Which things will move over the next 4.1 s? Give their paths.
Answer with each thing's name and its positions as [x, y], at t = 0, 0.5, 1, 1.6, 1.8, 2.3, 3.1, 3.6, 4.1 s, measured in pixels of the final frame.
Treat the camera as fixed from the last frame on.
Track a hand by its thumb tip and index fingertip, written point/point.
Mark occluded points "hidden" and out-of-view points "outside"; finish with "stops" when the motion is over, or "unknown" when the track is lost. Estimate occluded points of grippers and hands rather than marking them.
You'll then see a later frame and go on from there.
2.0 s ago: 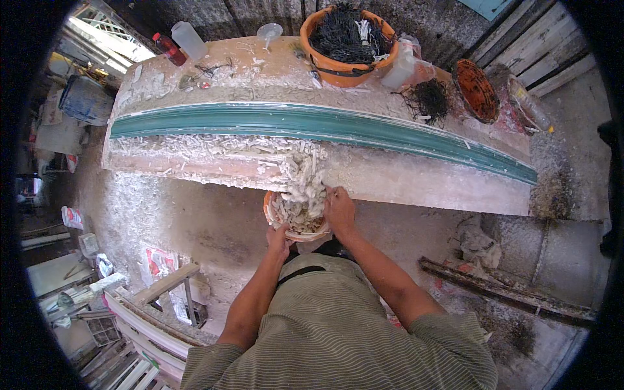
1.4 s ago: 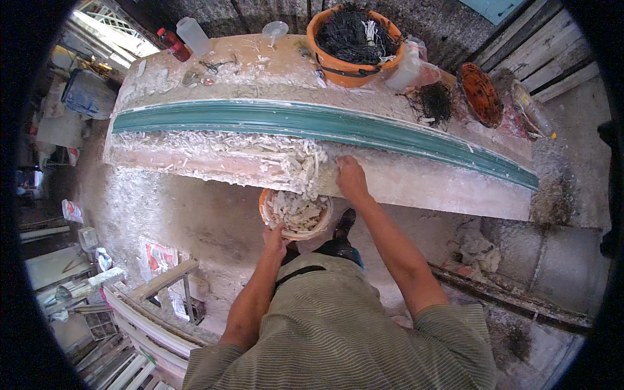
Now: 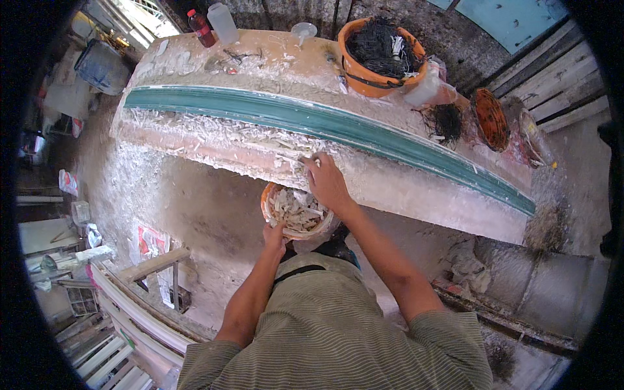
metal putty knife: [302, 160] [299, 203] [335, 185] [327, 195] [330, 180] [292, 159] [315, 188] [365, 183] [373, 190]
right hand: [305, 176]/[309, 162] [306, 207]/[309, 195] [337, 192]/[335, 182] [331, 204]/[333, 200] [335, 190]/[335, 178] [307, 176]/[301, 165] [331, 207]/[325, 193] [366, 198]/[367, 191] [382, 206]/[379, 191]

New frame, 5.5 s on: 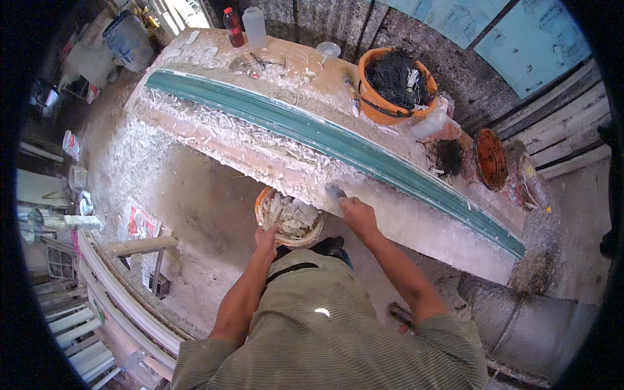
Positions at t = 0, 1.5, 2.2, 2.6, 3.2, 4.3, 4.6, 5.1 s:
small plaster-coated orange bucket: [290, 215] [278, 217] [283, 219] [283, 217] [281, 216] [271, 211] [264, 207] [250, 200]
metal putty knife: [336, 193] [292, 205] [358, 213] [348, 208] [323, 199] [299, 187] [295, 190] [267, 183]
left hand: [278, 228]/[273, 221] [264, 234]/[260, 227] [268, 234]/[264, 229] [270, 232]/[265, 226] [268, 228]/[263, 223] [257, 224]/[253, 219] [251, 221]/[248, 217] [237, 213]/[234, 209]
right hand: [344, 209]/[344, 204] [304, 223]/[307, 209] [364, 221]/[362, 216] [354, 216]/[353, 211] [341, 213]/[338, 207] [314, 200]/[313, 195] [311, 201]/[308, 196] [281, 191]/[277, 185]

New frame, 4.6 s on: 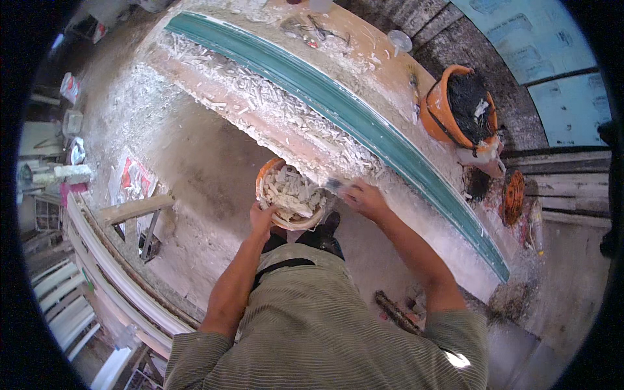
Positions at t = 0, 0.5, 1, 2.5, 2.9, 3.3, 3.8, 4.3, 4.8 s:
small plaster-coated orange bucket: [293, 194] [278, 184] [259, 176] [208, 145] [195, 141] [174, 128] [162, 118] [166, 118] [198, 143]
metal putty knife: [334, 185] [304, 171] [275, 153] [228, 116] [208, 106] [191, 96] [175, 100] [184, 91] [229, 133]
left hand: [277, 208]/[272, 201] [261, 196]/[257, 190] [245, 191]/[240, 185] [191, 159]/[190, 155] [177, 155]/[177, 149] [154, 136]/[159, 130] [146, 125]/[150, 118] [148, 128]/[151, 122] [178, 150]/[182, 142]
right hand: [349, 201]/[347, 195] [318, 183]/[316, 177] [288, 166]/[289, 161] [245, 130]/[247, 126] [221, 116]/[222, 114] [202, 108]/[205, 102] [184, 110]/[186, 101] [178, 109]/[187, 104] [232, 158]/[238, 149]

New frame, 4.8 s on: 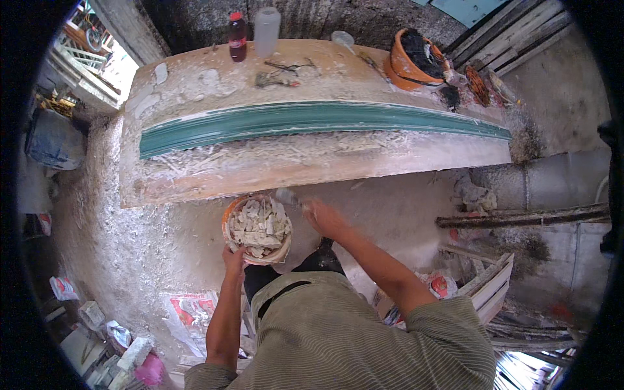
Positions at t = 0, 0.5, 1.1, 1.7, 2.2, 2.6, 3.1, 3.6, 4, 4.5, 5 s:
small plaster-coated orange bucket: [256, 228] [320, 219] [335, 205] [350, 210] [349, 203] [346, 203] [344, 195] [344, 204] [345, 205] [352, 201] [351, 200]
metal putty knife: [288, 197] [385, 177] [370, 161] [354, 166] [354, 174] [338, 157] [350, 156] [407, 159] [388, 160] [388, 139] [409, 144]
left hand: [245, 248]/[240, 240] [310, 240]/[301, 234] [327, 221]/[320, 217] [351, 228]/[342, 226] [349, 222]/[338, 219] [347, 220]/[337, 219] [344, 211]/[329, 215] [348, 224]/[336, 222] [350, 226]/[339, 226] [353, 220]/[341, 217] [353, 219]/[342, 219]
right hand: [309, 211]/[306, 201] [393, 193]/[393, 187] [379, 173]/[379, 169] [374, 170]/[371, 160] [375, 180]/[371, 170] [356, 164]/[354, 151] [366, 163]/[358, 150] [419, 169]/[416, 162] [399, 169]/[395, 163] [393, 143]/[389, 140] [411, 158]/[411, 153]

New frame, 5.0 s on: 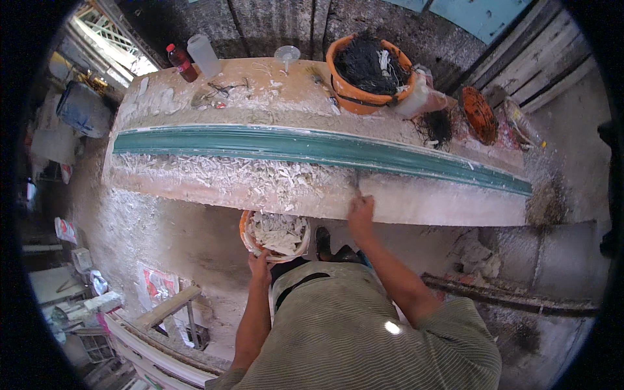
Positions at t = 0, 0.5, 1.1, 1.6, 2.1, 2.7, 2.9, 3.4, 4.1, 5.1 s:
metal putty knife: [356, 183] [356, 186] [369, 174] [356, 182] [348, 187] [353, 189] [335, 186] [328, 190] [348, 190] [342, 184]
left hand: [268, 252]/[261, 248] [265, 247]/[259, 241] [268, 248]/[260, 243] [267, 247]/[261, 242] [277, 248]/[272, 243] [269, 244]/[263, 239] [268, 245]/[263, 239] [269, 245]/[264, 241] [269, 244]/[264, 239] [254, 246]/[250, 242]
right hand: [353, 200]/[357, 195] [350, 205]/[355, 199] [380, 186]/[379, 179] [363, 192]/[363, 185] [347, 206]/[349, 195] [360, 204]/[358, 197] [340, 196]/[340, 190] [334, 198]/[333, 192] [339, 194]/[340, 187] [336, 197]/[343, 189]

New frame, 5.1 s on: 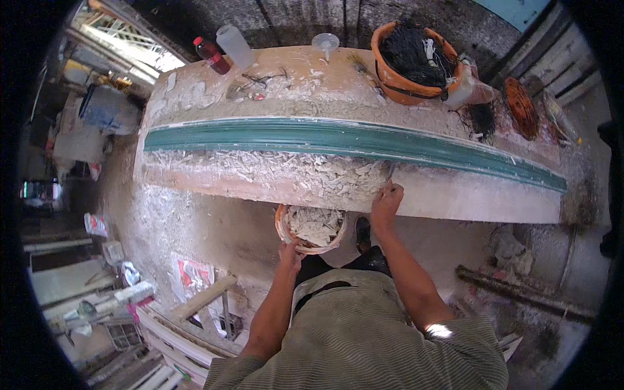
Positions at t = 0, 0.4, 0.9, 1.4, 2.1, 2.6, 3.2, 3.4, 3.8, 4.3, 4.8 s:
small plaster-coated orange bucket: [311, 224] [297, 220] [297, 219] [294, 224] [311, 221] [309, 221] [309, 221] [308, 221] [305, 219] stops
metal putty knife: [389, 176] [324, 197] [310, 204] [353, 189] [357, 187] [355, 168] [354, 182] [339, 163] [355, 165] [337, 181] [323, 186]
left hand: [297, 239]/[291, 235] [285, 230]/[282, 224] [285, 233]/[281, 226] [284, 241]/[280, 235] [302, 238]/[296, 230] [301, 238]/[294, 233] [302, 239]/[296, 233] [301, 240]/[295, 235] [298, 238]/[291, 234] [293, 238]/[288, 232] [289, 237]/[285, 231]
right hand: [383, 191]/[390, 182] [330, 215]/[335, 210] [314, 224]/[316, 213] [363, 204]/[356, 193] [367, 199]/[362, 190] [363, 186]/[357, 177] [360, 184]/[359, 178] [354, 174]/[354, 168] [350, 170]/[351, 166] [346, 194]/[347, 186] [335, 193]/[335, 186]

